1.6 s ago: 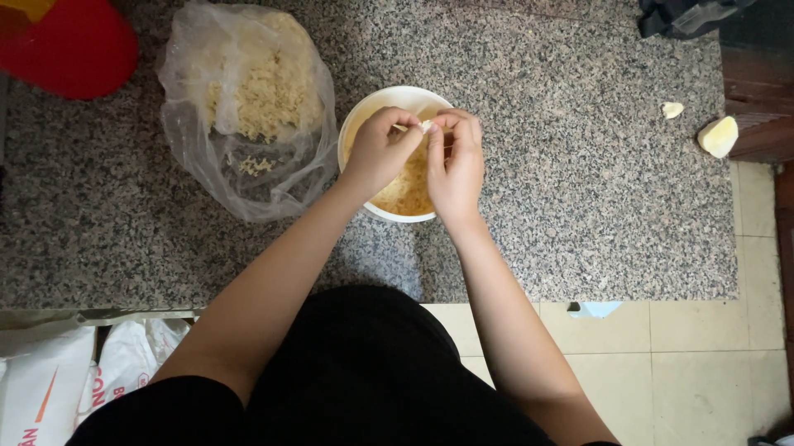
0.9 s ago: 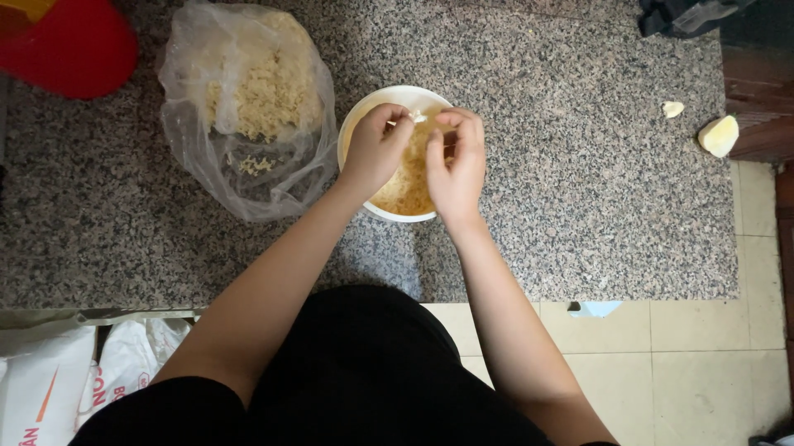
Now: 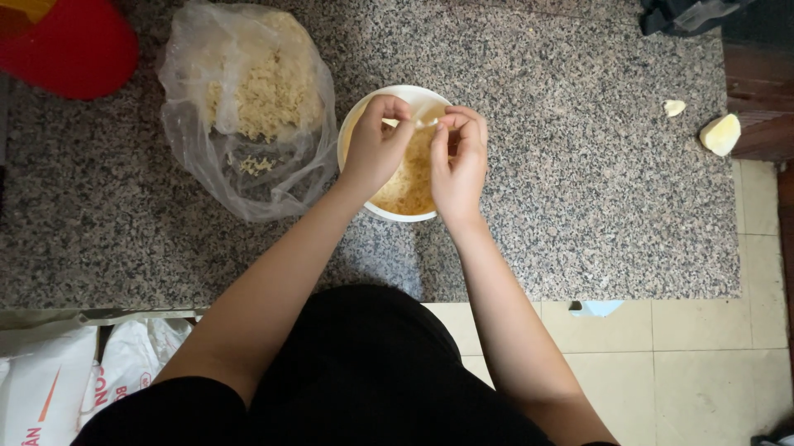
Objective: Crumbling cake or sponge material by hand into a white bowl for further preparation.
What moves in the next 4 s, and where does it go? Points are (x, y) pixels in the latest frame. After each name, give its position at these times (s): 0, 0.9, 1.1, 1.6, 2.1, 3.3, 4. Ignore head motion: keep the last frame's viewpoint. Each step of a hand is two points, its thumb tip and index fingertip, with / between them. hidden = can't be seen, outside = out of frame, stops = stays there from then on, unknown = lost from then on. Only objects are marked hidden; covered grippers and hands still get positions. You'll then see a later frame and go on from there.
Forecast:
clump of pale shredded food: (423, 123) (423, 126) (428, 125) (404, 133) (408, 123) (427, 120) (426, 119)
left hand: (409, 122)/(409, 114) (414, 129)/(417, 128) (411, 125)/(422, 123) (398, 96)/(407, 98) (411, 132)/(412, 105) (419, 131)/(420, 126) (421, 137)/(424, 128)
right hand: (443, 123)/(442, 125) (432, 130)/(433, 129) (442, 129)/(442, 126) (416, 137)/(420, 128) (424, 132)/(424, 129) (438, 125)/(438, 124) (429, 129)/(430, 129)

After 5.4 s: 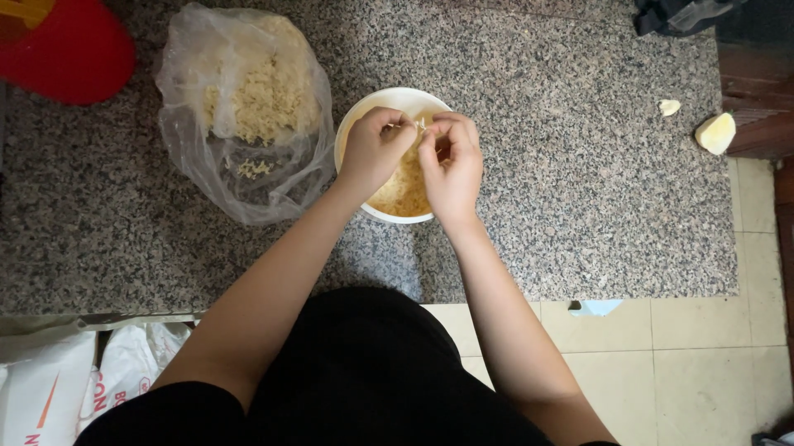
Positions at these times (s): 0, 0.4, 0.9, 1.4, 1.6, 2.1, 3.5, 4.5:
clump of pale shredded food: (419, 125) (417, 123) (415, 126) (421, 124) (416, 127) (402, 133) (422, 122) (422, 123)
left hand: (413, 134)/(413, 132) (418, 134)/(416, 132) (413, 138)/(413, 137) (412, 125)/(413, 125) (408, 117)/(414, 130) (395, 100)/(403, 113) (417, 134)/(418, 132) (413, 127)/(415, 128)
right hand: (428, 133)/(428, 133) (421, 134)/(423, 134) (425, 134)/(424, 132) (432, 131)/(432, 127) (429, 131)/(428, 119) (426, 135)/(427, 127) (431, 126)/(430, 127) (444, 125)/(442, 129)

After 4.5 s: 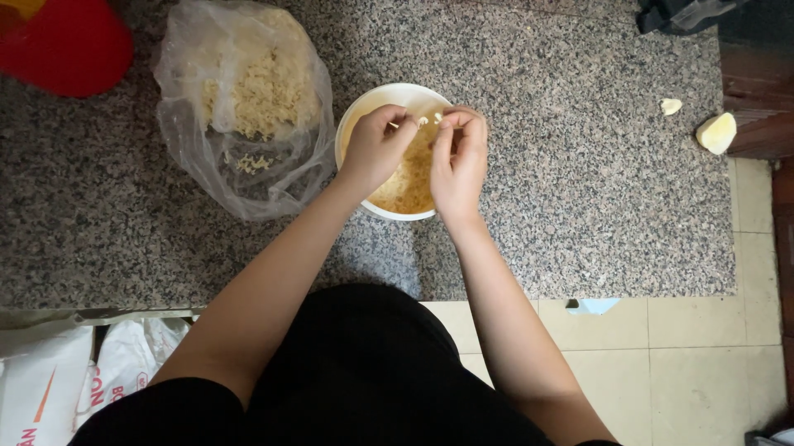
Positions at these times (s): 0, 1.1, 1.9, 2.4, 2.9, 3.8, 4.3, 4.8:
right hand: (446, 122)/(444, 126) (426, 124)/(426, 122) (427, 126)/(428, 123) (426, 127)/(427, 126) (428, 129)/(430, 130) (439, 131)/(439, 131) (433, 128)/(433, 132) (426, 130)/(425, 131)

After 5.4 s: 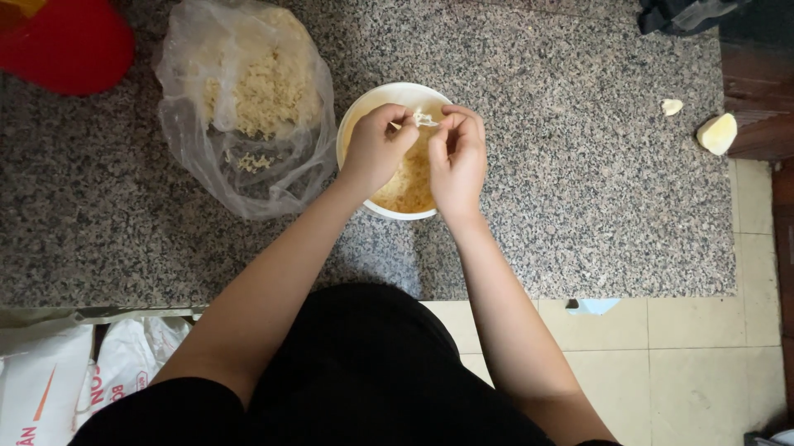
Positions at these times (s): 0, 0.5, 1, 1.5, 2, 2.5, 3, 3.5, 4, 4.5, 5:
clump of pale shredded food: (423, 119) (426, 119) (428, 119) (400, 125) (402, 135) (403, 132) (400, 120) (401, 121) (421, 120) (425, 126) (426, 119)
left hand: (414, 127)/(414, 123) (420, 129)/(421, 127) (415, 125)/(415, 124) (422, 122)/(423, 118) (403, 101)/(414, 103) (399, 121)/(402, 88) (397, 130)/(397, 89) (399, 130)/(397, 87) (405, 121)/(416, 111) (422, 133)/(423, 127) (424, 128)/(423, 124)
right hand: (440, 131)/(440, 132) (428, 129)/(429, 130) (444, 127)/(443, 128) (433, 127)/(439, 125) (438, 132)/(437, 125) (416, 137)/(420, 132) (443, 123)/(441, 123) (415, 134)/(418, 129) (437, 119)/(437, 121) (433, 119)/(432, 117) (427, 129)/(431, 129)

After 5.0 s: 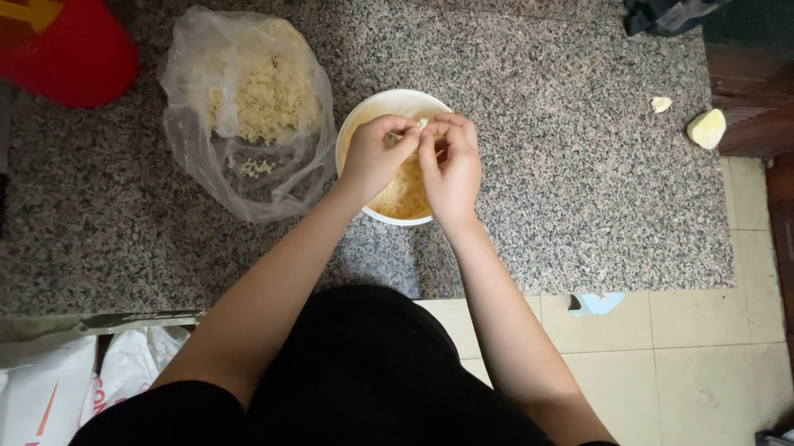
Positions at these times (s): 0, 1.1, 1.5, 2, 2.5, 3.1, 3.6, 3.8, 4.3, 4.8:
clump of pale shredded food: (422, 125) (423, 127) (419, 122) (394, 131) (391, 136) (393, 124) (385, 123) (383, 130) (378, 132) (377, 126)
left hand: (421, 134)/(419, 130) (415, 135)/(415, 132) (404, 127)/(406, 125) (413, 133)/(417, 122) (384, 110)/(392, 103) (387, 127)/(382, 94) (383, 119)/(382, 90) (381, 118)/(381, 91) (379, 116)/(379, 91) (378, 106)/(376, 84)
right hand: (423, 134)/(427, 135) (448, 130)/(447, 133) (451, 130)/(448, 131) (425, 127)/(436, 122) (407, 145)/(409, 132) (407, 148)/(414, 143) (398, 173)/(401, 154) (390, 178)/(392, 152) (389, 167)/(404, 136) (403, 141)/(403, 133)

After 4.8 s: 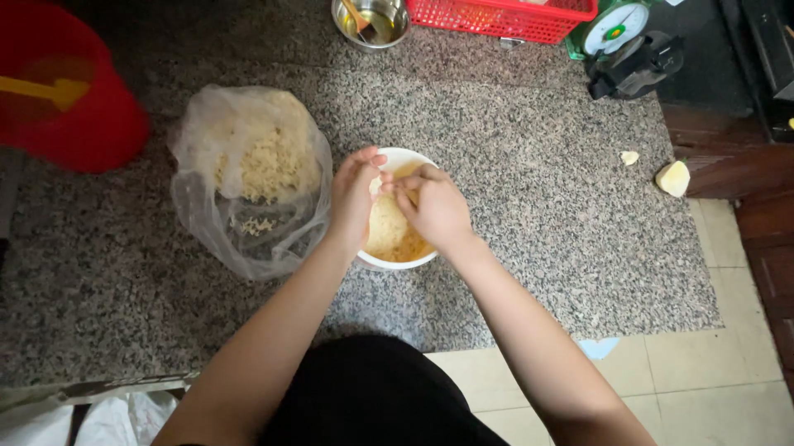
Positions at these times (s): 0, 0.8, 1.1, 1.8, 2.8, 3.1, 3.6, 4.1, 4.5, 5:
clump of pale shredded food: (375, 186) (400, 183) (397, 183) (394, 188) (383, 186) (390, 194) (393, 192) (393, 192) (392, 192) (385, 191)
left hand: (375, 169)/(373, 150) (406, 181)/(410, 175) (399, 181)/(406, 173) (403, 185)/(404, 182) (390, 189)/(396, 171) (404, 192)/(404, 188) (402, 195)/(398, 190) (404, 193)/(400, 189) (403, 194)/(398, 189) (373, 166)/(385, 157)
right hand: (398, 197)/(398, 191) (425, 181)/(422, 186) (422, 181)/(421, 185) (408, 190)/(415, 185) (417, 185)/(418, 185) (412, 188)/(409, 183) (411, 192)/(412, 190) (411, 194)/(415, 187) (415, 191)/(418, 191) (408, 191)/(410, 193)

